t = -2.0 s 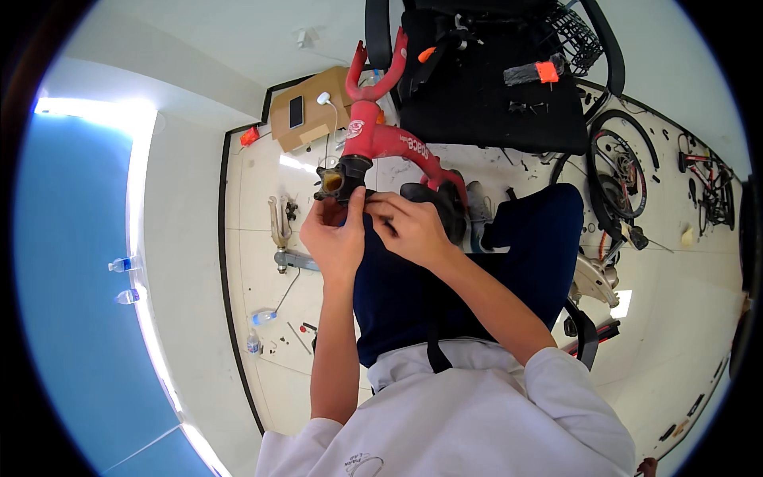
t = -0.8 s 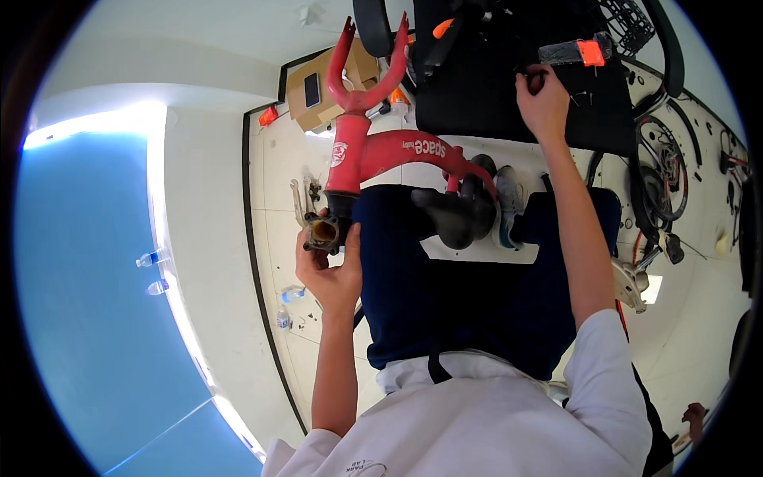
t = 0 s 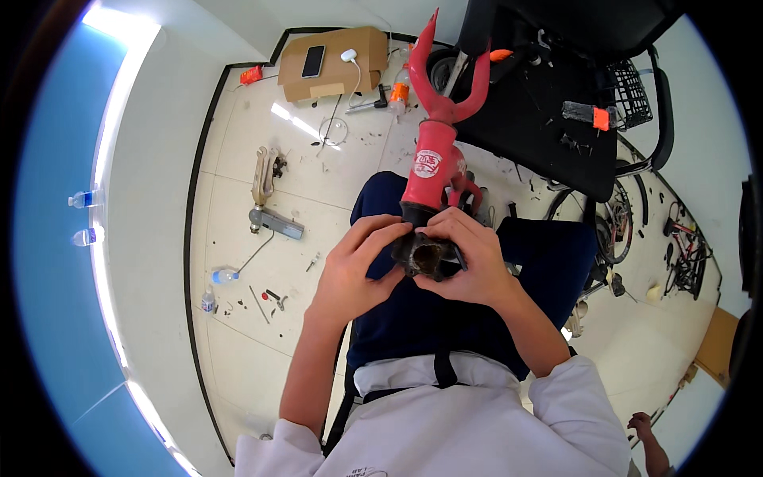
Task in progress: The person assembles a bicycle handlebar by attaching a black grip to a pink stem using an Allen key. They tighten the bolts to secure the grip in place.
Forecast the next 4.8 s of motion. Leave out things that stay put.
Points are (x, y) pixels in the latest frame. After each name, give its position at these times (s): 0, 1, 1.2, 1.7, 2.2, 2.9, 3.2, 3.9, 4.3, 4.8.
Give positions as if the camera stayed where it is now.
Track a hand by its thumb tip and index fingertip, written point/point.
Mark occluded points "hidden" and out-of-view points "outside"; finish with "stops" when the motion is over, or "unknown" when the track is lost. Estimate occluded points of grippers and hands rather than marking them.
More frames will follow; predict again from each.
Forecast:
pink bicycle frame with fork and stem: (432, 161) (471, 121) (469, 120) (484, 127) (521, 182) (555, 181) (556, 175) (556, 154) (558, 151) (565, 157)
black Allen key: hidden (522, 200) (514, 202) (530, 212) hidden hidden hidden hidden (535, 262) (562, 301)
left hand: (400, 264)/(408, 224) (441, 218)/(449, 171) (437, 211)/(441, 169) (466, 220)/(463, 192) (498, 275)/(502, 256) (551, 285)/(540, 273) (555, 281)/(540, 267) (540, 255)/(540, 227) (538, 242)/(540, 222) (536, 239)/(537, 221)
right hand: (419, 270)/(424, 232) (479, 208)/(485, 175) (469, 206)/(481, 174) (483, 213)/(500, 188) (517, 275)/(546, 253) (565, 269)/(540, 253) (561, 262)/(540, 245) (561, 241)/(531, 222) (555, 242)/(529, 239) (556, 262)/(564, 255)

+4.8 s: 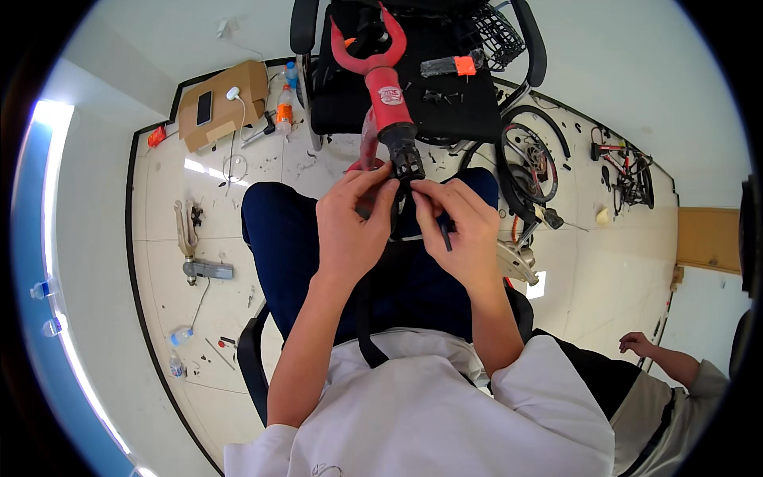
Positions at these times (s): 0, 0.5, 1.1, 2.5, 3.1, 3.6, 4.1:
pink bicycle frame with fork and stem: (387, 98) (387, 98) (386, 97) (377, 95) (351, 104) (336, 118) (320, 126)
black handlebar with grips: hidden hidden hidden hidden (481, 223) (426, 232) (429, 229)
black Allen key: (445, 234) (439, 230) (500, 227) (438, 195) hidden hidden hidden
left hand: (393, 185)/(389, 169) (396, 184)/(394, 164) (393, 189)/(389, 174) (387, 185)/(354, 159) (341, 177)/(327, 159) (319, 192)/(308, 198) (312, 193)/(288, 204)
right hand: (422, 198)/(422, 186) (427, 190)/(421, 178) (455, 211)/(453, 196) (438, 196)/(427, 189) (515, 197)/(513, 196) (422, 243)/(426, 241) (425, 235)/(430, 237)

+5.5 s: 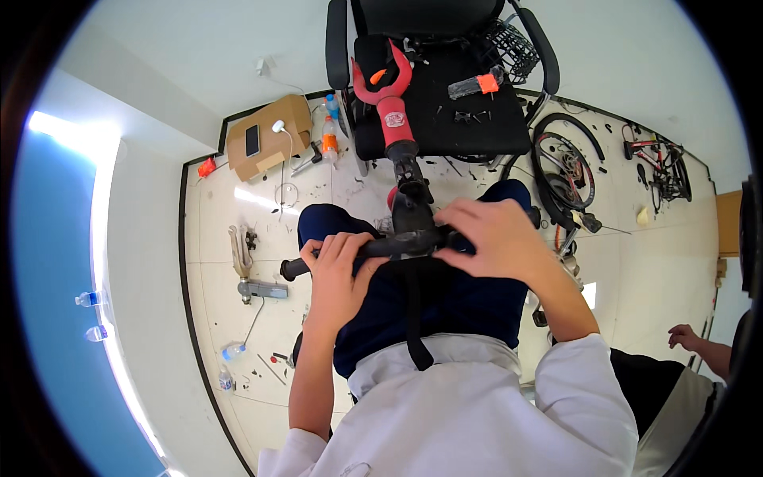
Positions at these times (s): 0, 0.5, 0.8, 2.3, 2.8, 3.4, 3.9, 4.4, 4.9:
black handlebar with grips: (405, 243) (413, 224) (414, 204) (410, 192) (413, 191) (412, 192) (431, 215) (422, 224) (420, 195)
left hand: (382, 257)/(370, 241) (388, 250)/(376, 232) (386, 229)/(373, 214) (381, 214)/(376, 191) (402, 205)/(392, 191) (404, 208)/(393, 202) (395, 236)/(388, 224) (387, 239)/(380, 220) (388, 212)/(373, 195)
right hand: (445, 254)/(445, 222) (481, 232)/(486, 217) (477, 215)/(481, 199) (461, 203)/(473, 188) (463, 201)/(474, 184) (543, 159)/(547, 161) (510, 202)/(508, 196) (504, 204)/(507, 187) (512, 169)/(513, 149)

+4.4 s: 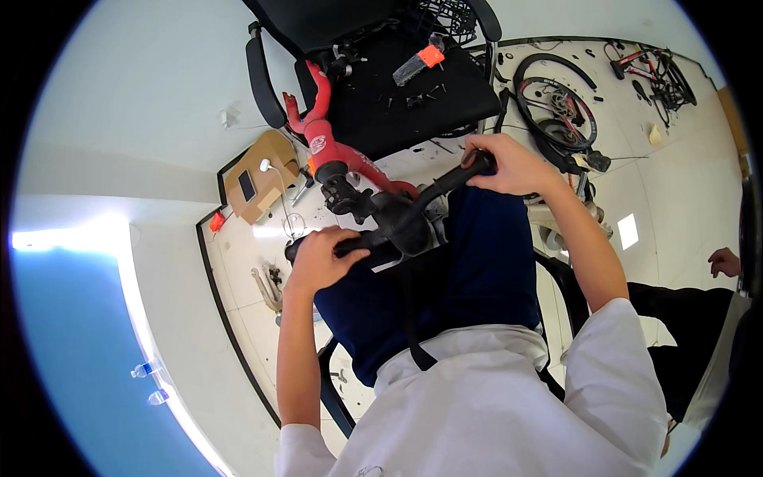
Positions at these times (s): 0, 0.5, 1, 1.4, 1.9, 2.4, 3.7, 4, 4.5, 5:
black handlebar with grips: (389, 233) (371, 207) (372, 204) (375, 204) (390, 189) (334, 176) (326, 182) (330, 177) (325, 180) (320, 185)
left hand: (366, 254)/(356, 237) (356, 230)/(337, 218) (362, 229)/(348, 218) (373, 227)/(357, 215) (402, 219)/(388, 206) (398, 171)/(390, 163) (294, 201)/(291, 189) (306, 200)/(300, 185) (301, 202)/(294, 184) (345, 275)/(342, 270)
right hand: (472, 182)/(470, 163) (467, 142)/(460, 121) (452, 116)/(439, 95) (391, 195)/(396, 173) (373, 211)/(376, 180) (342, 203)/(337, 164) (398, 171)/(364, 157) (406, 164)/(374, 145) (398, 173)/(375, 142) (469, 113)/(470, 102)

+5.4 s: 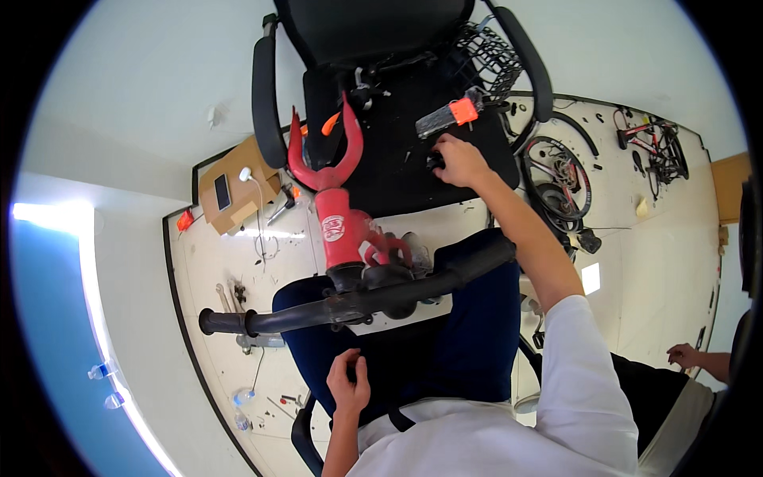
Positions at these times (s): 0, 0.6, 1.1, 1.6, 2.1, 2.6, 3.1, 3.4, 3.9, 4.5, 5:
black handlebar with grips: (353, 305) (353, 305) (353, 305) (353, 305) (349, 295) (343, 288) (356, 288) (359, 301) stops
black Allen key: hidden (395, 261) (395, 263) (395, 264) (395, 266) (378, 254) (445, 180) (462, 160) (477, 139) (397, 238) (391, 254)
black stem faceplate: (434, 160) (336, 319) (322, 326) (336, 306) (344, 318) (336, 309) (347, 300) (360, 304) (357, 299) (350, 308) (347, 306)
small metal bolt: hidden hidden hidden hidden hidden hidden (459, 163) (452, 161) (459, 151) (371, 275) (359, 282)
left hand: (362, 358)/(359, 351) (389, 347)/(383, 334) (381, 361)/(374, 344) (363, 368)/(361, 357) (345, 306)/(338, 267) (342, 299)/(321, 270) (362, 311)/(346, 268) (370, 328)/(357, 283) (371, 326)/(344, 276) (374, 314)/(353, 278) (371, 313)/(349, 275)
right hand: (440, 170)/(439, 152) (382, 300)/(367, 257) (370, 301)/(353, 266) (364, 295)/(355, 259) (380, 293)/(369, 256) (368, 287)/(355, 253) (499, 158)/(497, 152) (456, 169)/(458, 159) (462, 148)/(460, 141) (386, 271)/(373, 256) (375, 282)/(369, 262)

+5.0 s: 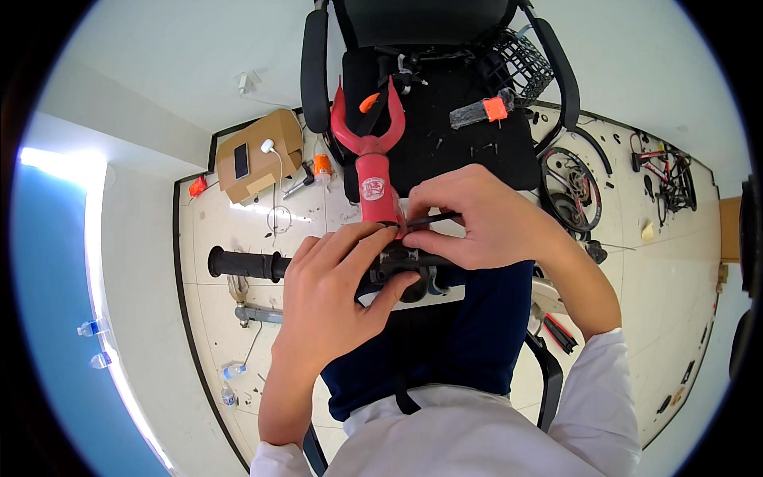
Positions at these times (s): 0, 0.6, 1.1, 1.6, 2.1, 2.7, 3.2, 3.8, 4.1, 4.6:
pink bicycle frame with fork and stem: (376, 188) (379, 199) (401, 188) (391, 184) (369, 182) (374, 178) (389, 159) (390, 159) (385, 171) (385, 171)
black Allen key: (434, 218) (478, 169) (459, 188) (436, 209) (422, 226) hidden hidden hidden hidden hidden
thin black Allen key: hidden hidden hidden hidden hidden hidden (417, 131) (412, 138) (428, 124) (476, 184)
left hand: (405, 277)/(390, 235) (387, 274)/(369, 230) (398, 242)/(393, 233) (393, 249)/(405, 230) (399, 248)/(407, 234) (417, 240)/(418, 229) (408, 264)/(405, 247) (409, 254)/(406, 243) (403, 243)/(401, 222) (445, 223)/(449, 202)
right hand: (416, 244)/(411, 225) (477, 176)/(469, 180) (521, 176)/(518, 182) (434, 218)/(428, 222) (432, 233)/(436, 226) (491, 140)/(492, 139) (427, 138)/(425, 128) (421, 146)/(421, 139) (448, 121)/(449, 116) (510, 169)/(506, 157)

